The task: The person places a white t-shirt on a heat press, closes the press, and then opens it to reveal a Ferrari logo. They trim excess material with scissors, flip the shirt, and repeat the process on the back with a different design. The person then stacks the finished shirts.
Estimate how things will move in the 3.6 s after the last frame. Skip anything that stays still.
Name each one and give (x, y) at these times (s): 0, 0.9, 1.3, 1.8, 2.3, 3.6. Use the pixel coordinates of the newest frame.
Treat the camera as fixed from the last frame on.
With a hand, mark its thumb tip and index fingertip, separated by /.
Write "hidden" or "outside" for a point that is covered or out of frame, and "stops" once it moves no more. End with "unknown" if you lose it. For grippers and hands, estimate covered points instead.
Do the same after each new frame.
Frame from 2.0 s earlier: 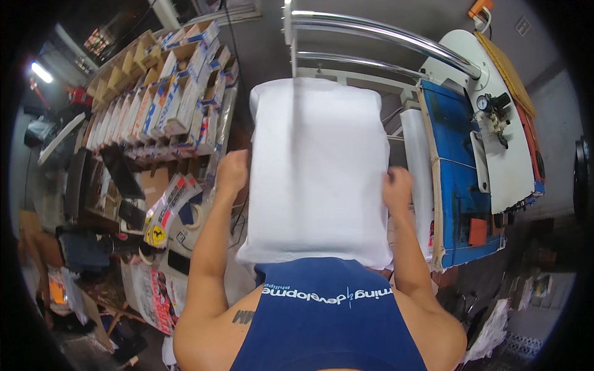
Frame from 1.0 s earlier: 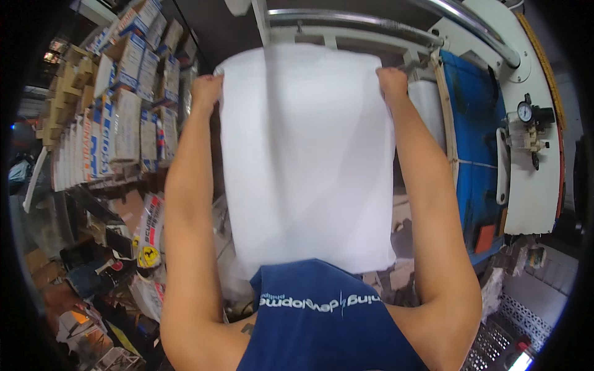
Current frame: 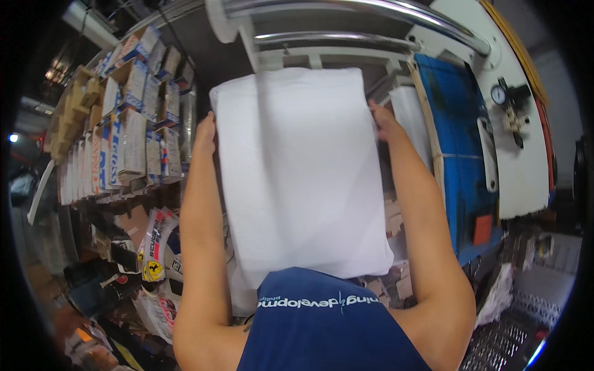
white t-shirt: (302, 169) (304, 171) (303, 173) (304, 173) (302, 176) (304, 183)
left hand: (215, 109)/(225, 112) (215, 111)/(212, 113) (206, 113)/(206, 115) (223, 185)/(235, 184) (225, 256)/(229, 250) (231, 250)/(234, 244)
right hand: (364, 98)/(353, 106) (380, 103)/(382, 106) (378, 99)/(381, 102) (384, 167)/(380, 173) (391, 231)/(387, 229) (399, 227)/(392, 225)

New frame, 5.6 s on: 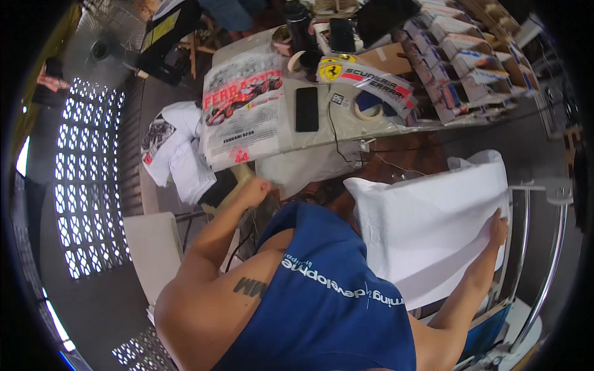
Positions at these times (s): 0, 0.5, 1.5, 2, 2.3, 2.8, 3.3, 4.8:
Ferrari SF25 car transfer sheet: (243, 102) (241, 106) (261, 84) (453, 256) (459, 249) (456, 236) stops
left hand: (266, 187)/(264, 191) (275, 127)/(265, 123) (313, 107)/(314, 95) (403, 227)/(420, 219) (413, 217)/(429, 209) (490, 174)/(494, 178) (488, 170)/(493, 169) (403, 206)/(420, 201)
right hand: (496, 210)/(500, 220) (453, 232)/(464, 231) (445, 229)/(451, 226) (439, 270)/(440, 268) (415, 276)/(430, 280) (402, 274)/(420, 278) (406, 273)/(423, 277) (406, 278)/(421, 281)

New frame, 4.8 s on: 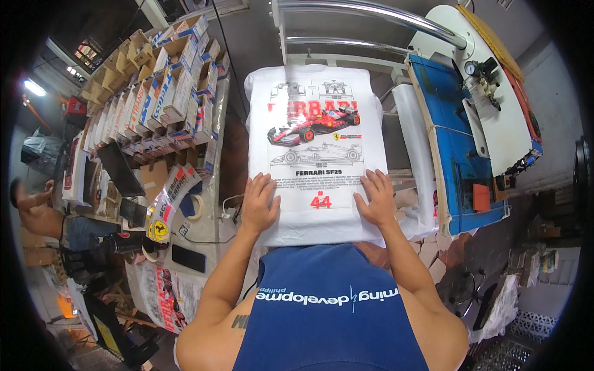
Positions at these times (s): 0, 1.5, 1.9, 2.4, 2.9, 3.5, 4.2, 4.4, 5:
left hand: (277, 199)/(274, 181) (254, 195)/(247, 190) (276, 201)/(274, 186) stops
right hand: (357, 195)/(363, 178) (387, 187)/(393, 185) (357, 197)/(362, 181) stops

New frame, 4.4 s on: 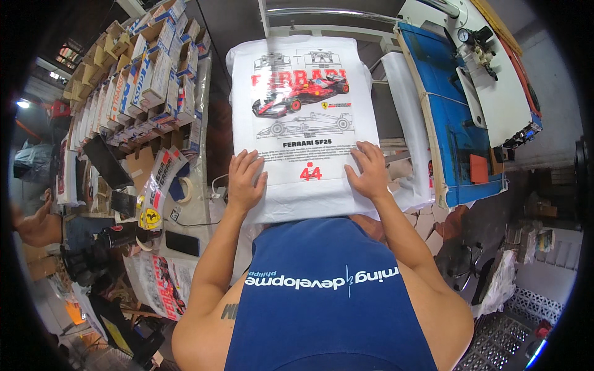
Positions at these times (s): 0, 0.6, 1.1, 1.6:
left hand: (263, 175)/(262, 159) (263, 175)/(262, 160) (264, 174)/(262, 161) (260, 148)/(260, 140)

